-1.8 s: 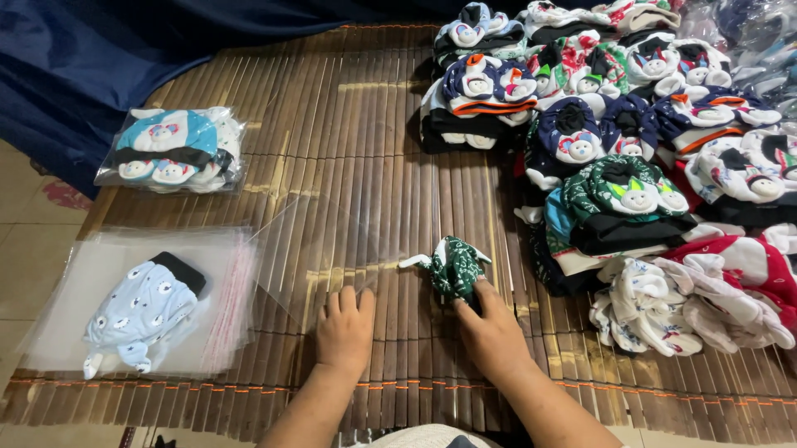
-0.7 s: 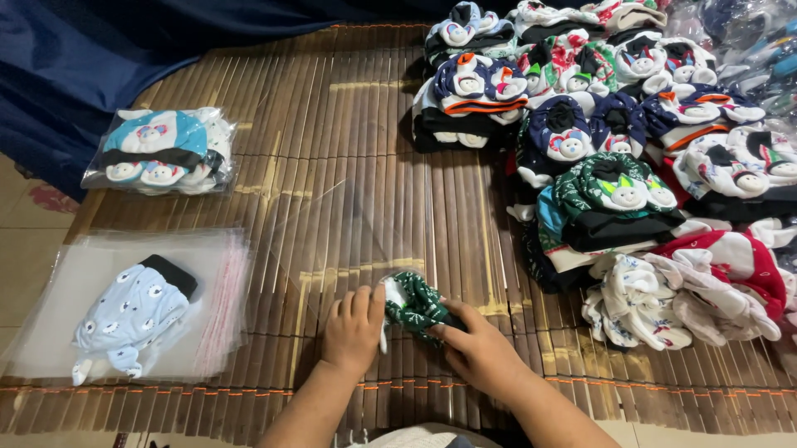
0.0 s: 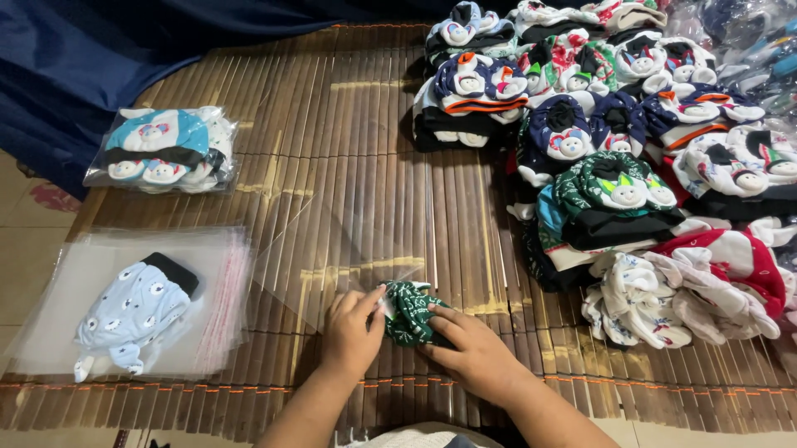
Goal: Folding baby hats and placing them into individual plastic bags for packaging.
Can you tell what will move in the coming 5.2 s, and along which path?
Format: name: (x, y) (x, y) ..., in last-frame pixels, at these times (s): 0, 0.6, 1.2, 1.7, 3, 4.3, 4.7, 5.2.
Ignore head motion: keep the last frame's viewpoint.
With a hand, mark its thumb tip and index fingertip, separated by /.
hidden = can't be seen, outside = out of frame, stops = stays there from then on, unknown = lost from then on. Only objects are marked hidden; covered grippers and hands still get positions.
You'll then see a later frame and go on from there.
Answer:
green patterned baby hat set: (411, 312) (417, 309) (417, 310) (430, 299) (407, 275) (400, 271) (403, 272) (395, 267)
clear plastic bag: (339, 259) (358, 249) (365, 249) (365, 253) (383, 258) (386, 260) (393, 261) (385, 257)
left hand: (378, 312)/(383, 288) (398, 319)/(408, 284) (380, 313)/(386, 277) (392, 319)/(390, 280) (427, 339)/(435, 303) (423, 340)/(443, 307) (389, 340)/(389, 297) (396, 335)/(393, 296)
right hand: (432, 361)/(423, 345) (429, 351)/(427, 339) (433, 355)/(426, 342) (449, 331)/(447, 309) (420, 331)/(414, 298) (400, 325)/(392, 284) (403, 336)/(397, 292) (387, 325)/(382, 283)

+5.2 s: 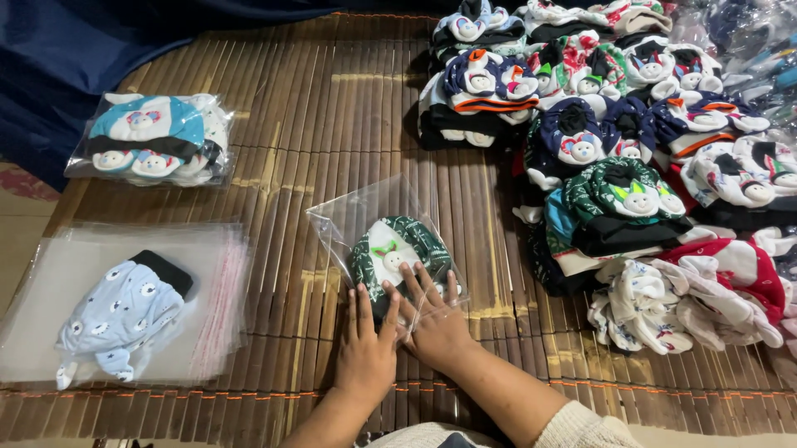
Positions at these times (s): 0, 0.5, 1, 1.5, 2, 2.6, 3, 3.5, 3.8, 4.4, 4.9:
green patterned baby hat set: (400, 266) (403, 273) (395, 268) (397, 261) (413, 257) (422, 233) (410, 253) (412, 260) (409, 259) (405, 264) (405, 271)
clear plastic bag: (390, 256) (391, 260) (384, 258) (389, 252) (416, 254) (433, 233) (417, 279) (416, 295) (413, 297) (409, 302) (409, 307)
left hand: (399, 335)/(397, 296) (392, 334)/(377, 289) (383, 333)/(379, 286) (374, 308)/(375, 281) (361, 256)/(377, 226) (370, 230)/(382, 219) (380, 343)/(389, 324) (400, 299)/(399, 274) (401, 261)/(400, 226) (399, 266)/(399, 230) (389, 258)/(379, 224)
right hand: (390, 325)/(387, 282) (481, 347)/(459, 332) (445, 308)/(435, 258) (438, 291)/(440, 266) (459, 251)/(460, 234) (492, 241)/(483, 210) (473, 334)/(464, 303) (458, 296)/(456, 274) (407, 254)/(409, 227) stops

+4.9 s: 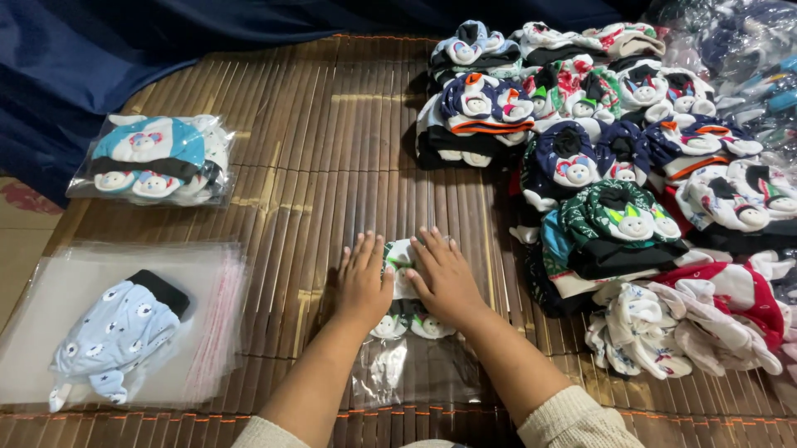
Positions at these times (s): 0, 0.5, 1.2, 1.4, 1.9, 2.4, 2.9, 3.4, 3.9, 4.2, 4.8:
left hand: (389, 272)/(380, 237) (400, 276)/(382, 237) (399, 274)/(381, 236) (398, 272)/(371, 236) (400, 276)/(394, 240) (399, 291)/(399, 250) (398, 288)/(396, 248) (401, 304)/(402, 268) (403, 303)/(404, 267) (406, 316)/(408, 277) (407, 333)/(407, 289)
right hand: (408, 274)/(411, 240) (403, 273)/(412, 238) (401, 270)/(417, 235) (400, 269)/(421, 235) (404, 278)/(412, 239) (404, 290)/(407, 253) (404, 287)/(406, 253) (409, 306)/(408, 271) (410, 307)/(409, 269) (410, 326)/(412, 280) (428, 337)/(422, 288)

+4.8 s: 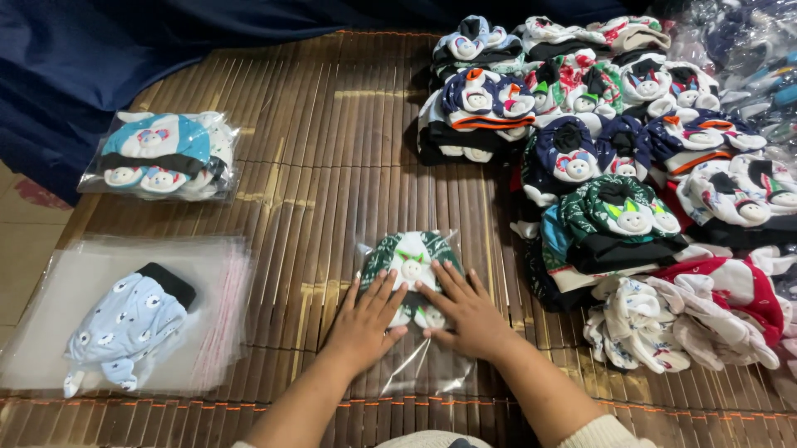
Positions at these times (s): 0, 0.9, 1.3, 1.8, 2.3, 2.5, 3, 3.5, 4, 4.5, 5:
left hand: (405, 328)/(403, 283) (365, 319)/(346, 297) (357, 331)/(348, 339) (353, 335)/(351, 339) (354, 334)/(351, 334) (351, 335)/(350, 334) (358, 331)/(356, 331) (354, 327)/(358, 326) (357, 330)/(360, 328) (361, 333)/(364, 332) (355, 330)/(360, 326)
right hand: (424, 331)/(418, 282) (463, 307)/(473, 279) (469, 325)/(476, 319) (468, 321)/(476, 323) (467, 324)/(472, 328) (470, 324)/(473, 328) (469, 326)/(471, 324) (479, 317)/(478, 319) (471, 321)/(469, 327) (474, 324)/(469, 325) (478, 321)/(474, 320)

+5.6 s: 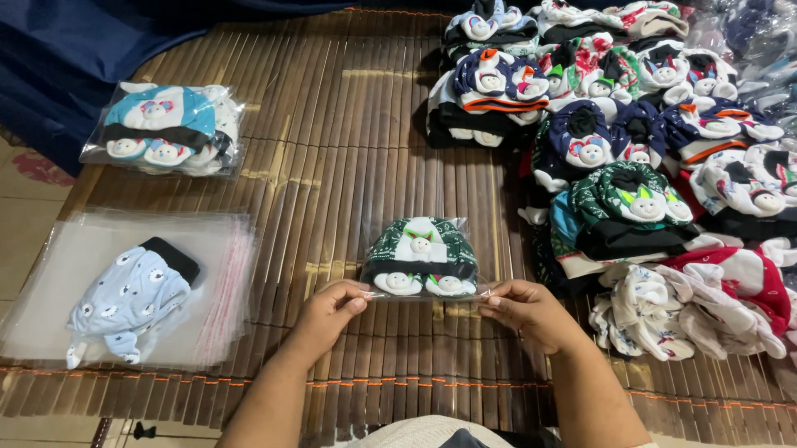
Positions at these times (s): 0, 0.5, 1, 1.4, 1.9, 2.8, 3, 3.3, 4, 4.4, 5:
left hand: (365, 299)/(368, 299) (362, 302)/(372, 297) (368, 305)/(370, 299) (375, 296)/(368, 289) (367, 294)/(363, 290) (360, 292)/(355, 292) (359, 289)/(353, 290) (364, 269)/(357, 268) (358, 267)/(350, 268) (366, 268)/(356, 276) (362, 273)/(354, 276)
right hand: (493, 301)/(490, 298) (480, 306)/(478, 298) (482, 303)/(483, 296) (479, 295)/(483, 295) (479, 294)/(483, 296) (475, 296)/(483, 301) (477, 287)/(487, 292) (468, 262)/(478, 266) (475, 268)/(481, 272) (474, 275)/(480, 274) (476, 276)/(479, 270)

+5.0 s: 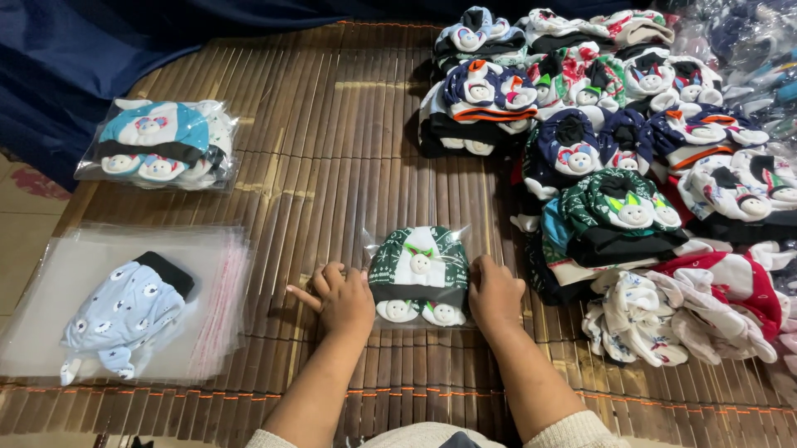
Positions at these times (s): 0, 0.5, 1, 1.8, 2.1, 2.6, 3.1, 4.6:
left hand: (360, 278)/(353, 281) (408, 255)/(403, 226) (415, 258)/(412, 223) (413, 256)/(411, 225) stops
right hand: (473, 279)/(476, 273) (430, 253)/(434, 233) (420, 257)/(422, 227) (421, 256)/(421, 227) (421, 254)/(421, 227) (420, 254)/(421, 228) (421, 255)/(420, 231) (420, 256)/(414, 229)

